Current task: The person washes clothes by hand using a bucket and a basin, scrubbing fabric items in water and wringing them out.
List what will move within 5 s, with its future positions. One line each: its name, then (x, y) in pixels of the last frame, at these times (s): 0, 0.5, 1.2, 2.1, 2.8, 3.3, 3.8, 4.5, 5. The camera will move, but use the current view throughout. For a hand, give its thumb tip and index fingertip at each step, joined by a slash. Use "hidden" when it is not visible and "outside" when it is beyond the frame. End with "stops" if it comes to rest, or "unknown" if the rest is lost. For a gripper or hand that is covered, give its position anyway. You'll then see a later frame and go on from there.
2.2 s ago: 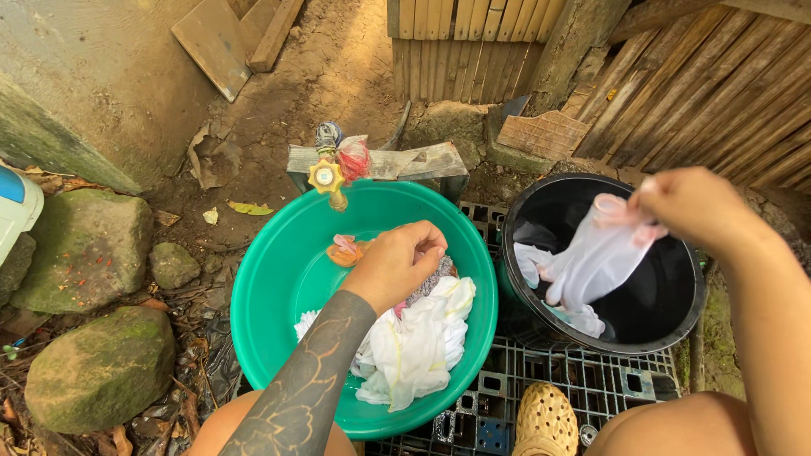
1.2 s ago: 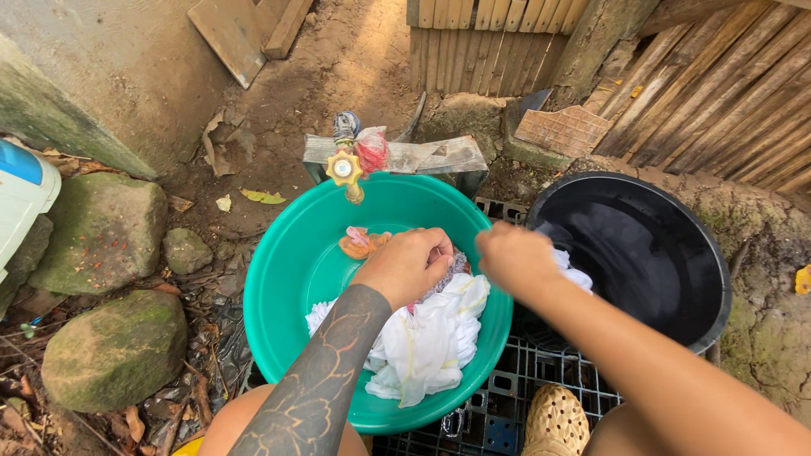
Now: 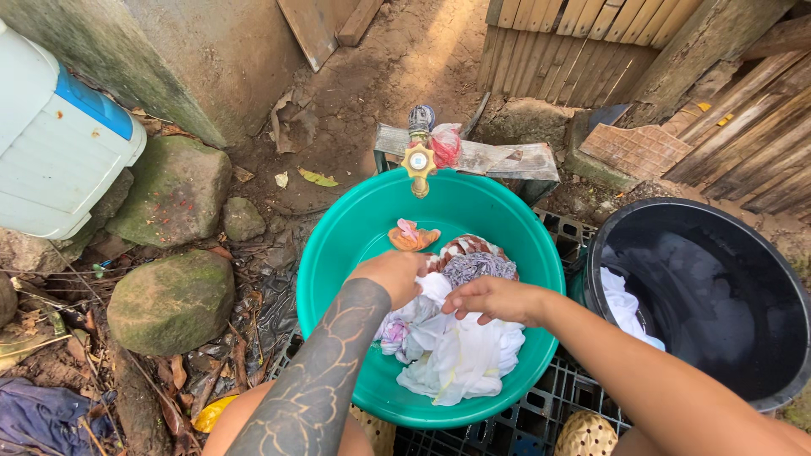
plain white garment with straps: (428, 301) (485, 263) (404, 240) (361, 312) stops
purple unicorn-print garment: (394, 333) (394, 333) (394, 333) (407, 338) (429, 250) (444, 235) (426, 237) (445, 242) (441, 232)
left hand: (419, 291)/(420, 275) (471, 275)/(449, 250) (410, 206)/(400, 199) (446, 241)/(432, 222) (429, 266)/(417, 243) (434, 197)/(442, 199) (401, 169)/(418, 171) (400, 188)/(367, 185) (365, 149)/(346, 140)
right hand: (458, 307)/(445, 312) (514, 231)/(481, 232) (461, 309)/(451, 294) (405, 365)/(403, 342) (465, 233)/(456, 238) (490, 206)/(487, 200) (451, 237)/(440, 241) (564, 179)/(571, 177) (536, 199)/(534, 187)

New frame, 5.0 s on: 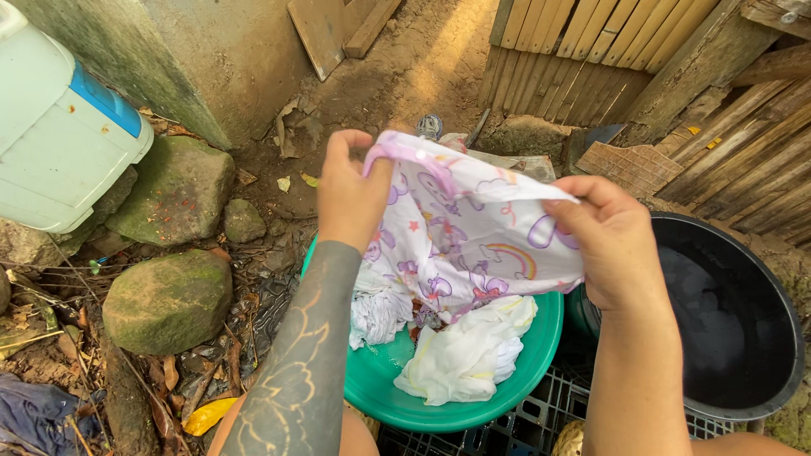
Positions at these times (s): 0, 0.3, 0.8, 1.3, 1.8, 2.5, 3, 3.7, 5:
purple unicorn-print garment: (466, 232) (456, 239) (520, 226) (804, 257) (708, 319) (662, 342) stops
pink garment: (456, 313) (456, 313) (456, 313) (456, 313) (456, 313) (456, 313) (454, 317) (474, 267) (512, 224)
left hand: (387, 152)/(367, 142) (393, 154)/(413, 160) (453, 171)/(472, 169) (485, 206)/(481, 212) (499, 232)/(493, 235) (495, 252)/(479, 248) (483, 280)/(470, 265) (475, 286)/(464, 258) (459, 239)/(435, 234)
right hand: (551, 206)/(550, 195) (532, 209)/(525, 204) (508, 222)/(506, 195) outside (803, 291)/outside (474, 306)/(467, 298) (453, 337)/(454, 325) (504, 259)/(481, 262) (640, 188)/(632, 184)

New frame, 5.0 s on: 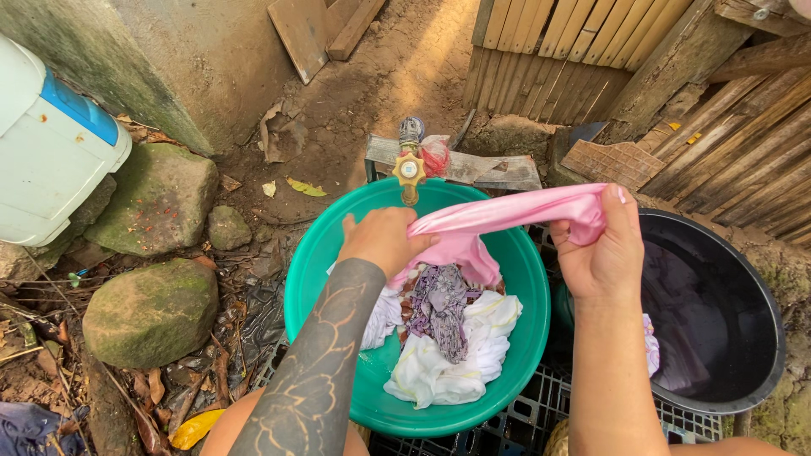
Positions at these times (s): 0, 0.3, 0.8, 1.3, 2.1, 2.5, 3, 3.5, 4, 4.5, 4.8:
pink garment: (488, 225) (456, 239) (471, 235) (491, 250) (666, 265) (630, 277) (594, 289) stops
small white cloth: hidden hidden hidden hidden hidden hidden hidden hidden (423, 332) (438, 314) (488, 279)
crumpled white and yellow garment: (451, 358) (451, 358) (451, 358) (451, 358) (451, 358) (451, 358) (448, 357) (444, 334) stops
left hand: (439, 242)/(415, 238) (446, 203)/(433, 204) (469, 246)/(454, 201) (476, 222)/(486, 205) (485, 243)/(483, 231) (481, 250)/(477, 238) (468, 253)/(464, 240) (461, 260)/(454, 246) (458, 262)/(452, 249) (433, 284)/(453, 235) (469, 264)/(454, 253)
right hand: (613, 186)/(606, 182) (519, 214)/(525, 185) (500, 217)/(493, 208) (471, 246)/(479, 212) (709, 206)/(707, 203) (560, 240)/(556, 234) (449, 333)/(464, 314) (481, 320)/(486, 323) (411, 347)/(410, 318) (450, 263)/(446, 250) (490, 247)/(486, 230)

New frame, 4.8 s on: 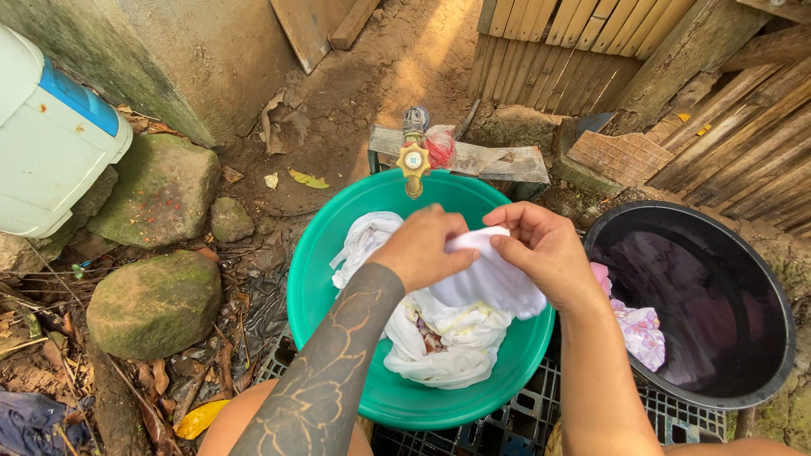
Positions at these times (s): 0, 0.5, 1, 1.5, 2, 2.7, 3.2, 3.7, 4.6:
small white cloth: (492, 272) (410, 245) (465, 232) (669, 218) (608, 286) stops
small white garment with yellow trim: hidden hidden hidden hidden hidden (452, 363) (449, 333) (466, 273) (472, 225)
crumpled white and yellow garment: (444, 342) (444, 342) (444, 342) (444, 342) (442, 330) (402, 339) stops
left hand: (472, 258)/(458, 246) (460, 198)/(459, 186) (402, 201)/(393, 182) (436, 230)/(420, 216) (442, 241)/(426, 226) (445, 258)/(431, 243) (447, 267)/(434, 247) (454, 278)/(435, 247) (457, 195)/(452, 201)
right hand: (494, 240)/(489, 222) (471, 260)/(469, 249) (529, 212)/(532, 203) (687, 194)/(700, 180) (472, 323)/(475, 309) (473, 353)/(473, 338) (450, 314)/(447, 315) (496, 255)/(497, 256) (493, 224)/(483, 214)

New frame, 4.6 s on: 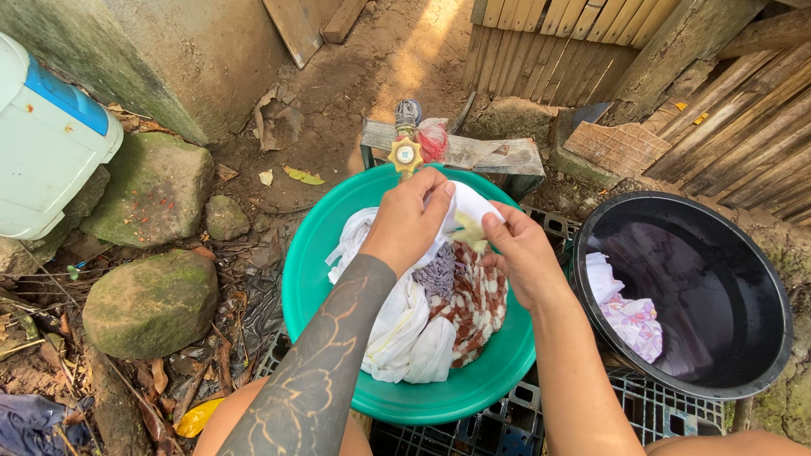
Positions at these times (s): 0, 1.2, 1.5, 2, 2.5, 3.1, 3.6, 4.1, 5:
small white garment with yellow trim: (464, 218) (636, 206) (736, 254) (725, 291) (631, 264) (610, 279) stops
white shirt with yellow trim: (428, 347) (428, 347) (428, 347) (428, 347) (428, 347) (425, 343) (469, 258) (454, 255) (451, 207)
left hand: (450, 188)/(445, 194) (451, 220)/(439, 215) (457, 229)/(445, 223) (460, 236)/(448, 228) (460, 244)/(446, 233) (442, 253)/(428, 243) (465, 243)/(457, 239) (478, 242)/(475, 243) (300, 121)/(292, 127)
right hand: (487, 216)/(478, 207) (715, 160)/(700, 154) outside (799, 261)/(810, 262) (646, 219)/(647, 212) (425, 340)/(426, 334) (496, 234)/(487, 217) (532, 201)/(545, 187) (635, 176)/(632, 177)

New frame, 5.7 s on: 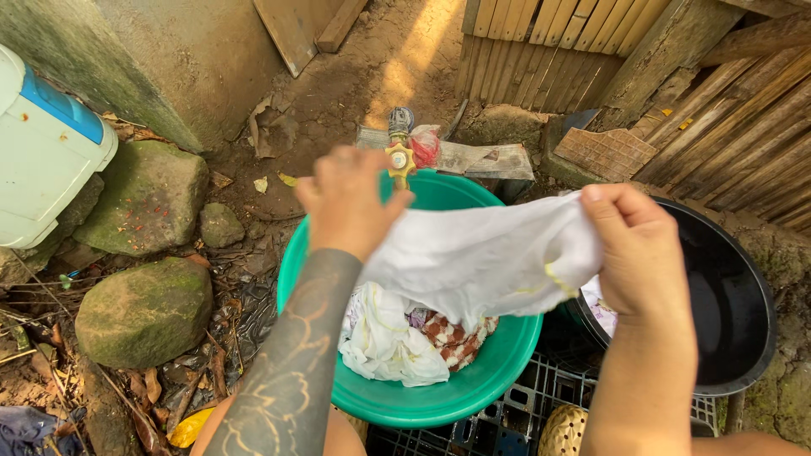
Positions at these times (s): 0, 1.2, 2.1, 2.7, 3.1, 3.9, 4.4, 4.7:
white shirt with yellow trim: (482, 257) (467, 254) (465, 194) (489, 220) (494, 212) (498, 211) (487, 229) (473, 279)
left hand: (406, 201)/(389, 178) (470, 196)/(452, 190) (307, 84)/(290, 100) (339, 137)/(322, 152) (344, 125)/(345, 158) (353, 120)/(391, 148) (362, 138)/(365, 155) (485, 191)/(499, 184)
right hand: (594, 193)/(585, 197) (541, 190)/(520, 190) (618, 155)/(614, 146) (664, 139)/(655, 141) (695, 111)/(676, 127) (713, 105)/(713, 121) (644, 132)/(637, 132) (459, 254)/(459, 211)

